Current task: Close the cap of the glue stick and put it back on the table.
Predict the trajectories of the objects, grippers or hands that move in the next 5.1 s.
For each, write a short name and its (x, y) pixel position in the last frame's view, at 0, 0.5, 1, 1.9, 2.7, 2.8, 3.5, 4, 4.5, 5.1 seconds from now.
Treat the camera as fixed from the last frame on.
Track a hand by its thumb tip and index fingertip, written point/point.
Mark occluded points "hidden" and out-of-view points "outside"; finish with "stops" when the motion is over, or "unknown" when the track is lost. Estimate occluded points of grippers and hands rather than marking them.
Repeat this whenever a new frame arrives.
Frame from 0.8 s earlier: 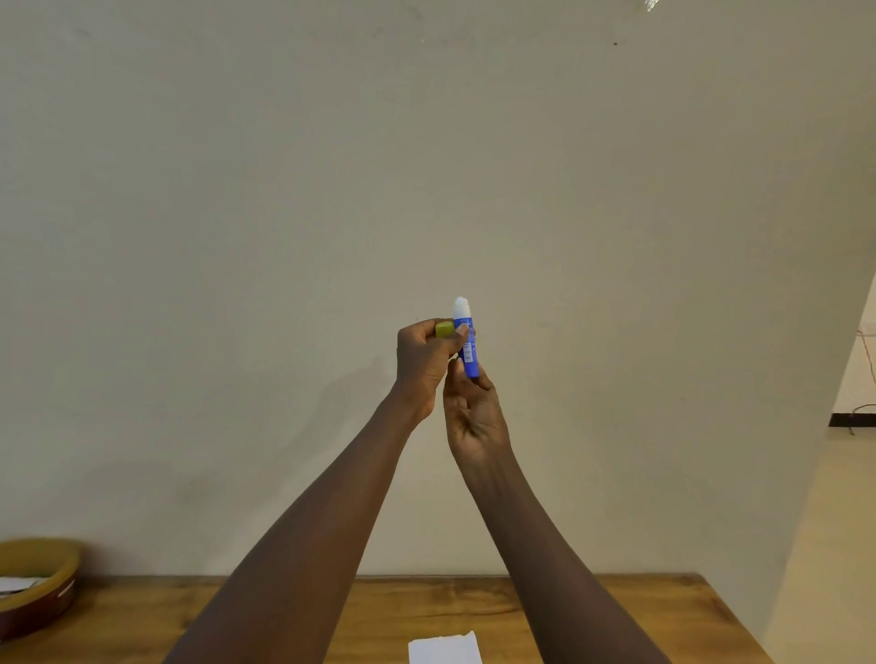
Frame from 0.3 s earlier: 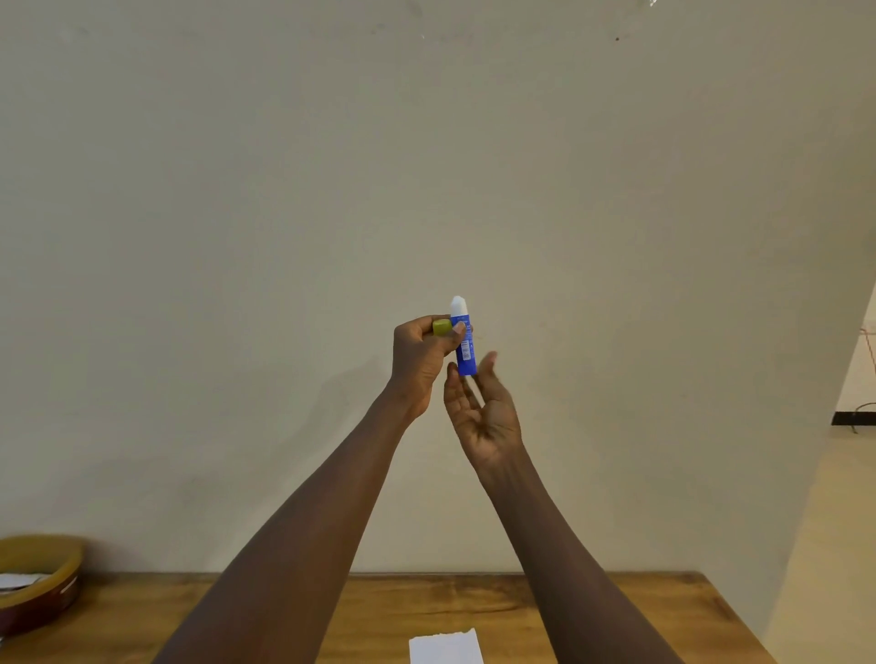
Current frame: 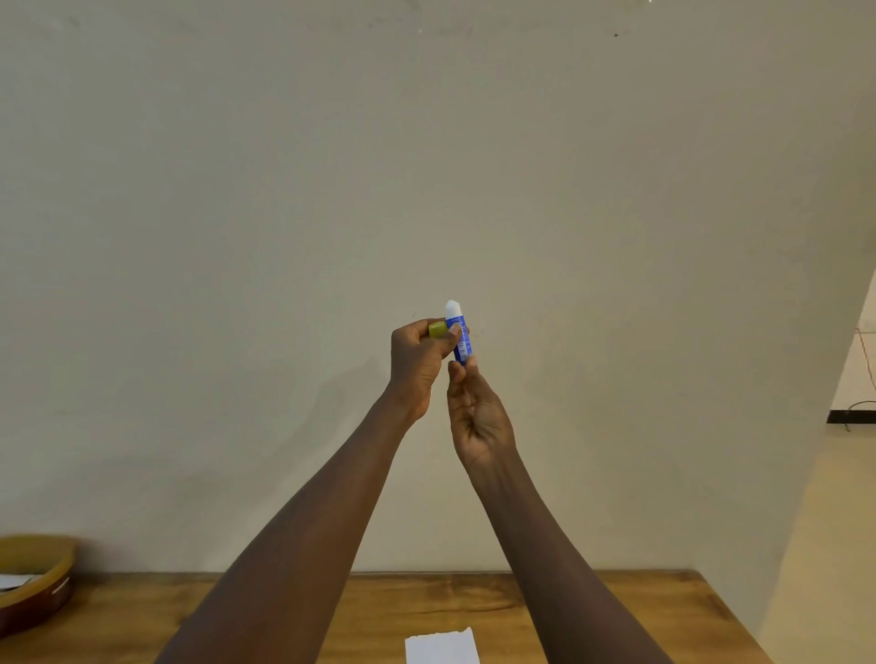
blue glue stick: (458, 335) (464, 351) (464, 348) (468, 349) (465, 345) (465, 347) (455, 359) (457, 361) (461, 400) (520, 576)
yellow glue stick cap: (437, 329) (441, 337) (441, 335) (446, 334) (442, 332) (440, 335) (436, 313) (429, 327) (458, 365) (524, 557)
left hand: (456, 329)/(458, 328) (459, 337)/(461, 338) (461, 335)/(467, 332) (463, 334)/(469, 331) (461, 330)/(464, 330) (460, 333)/(464, 334) (451, 311)/(459, 312) (445, 323)/(462, 339) (472, 368)/(480, 366) (443, 535)/(424, 510)
right hand: (466, 361)/(455, 357) (459, 373)/(455, 365) (473, 368)/(460, 367) (486, 366)/(457, 371) (477, 364)/(460, 363) (464, 371)/(466, 365) (455, 388)/(468, 380) (459, 386)/(472, 377) (451, 420)/(460, 406) (513, 599)/(517, 580)

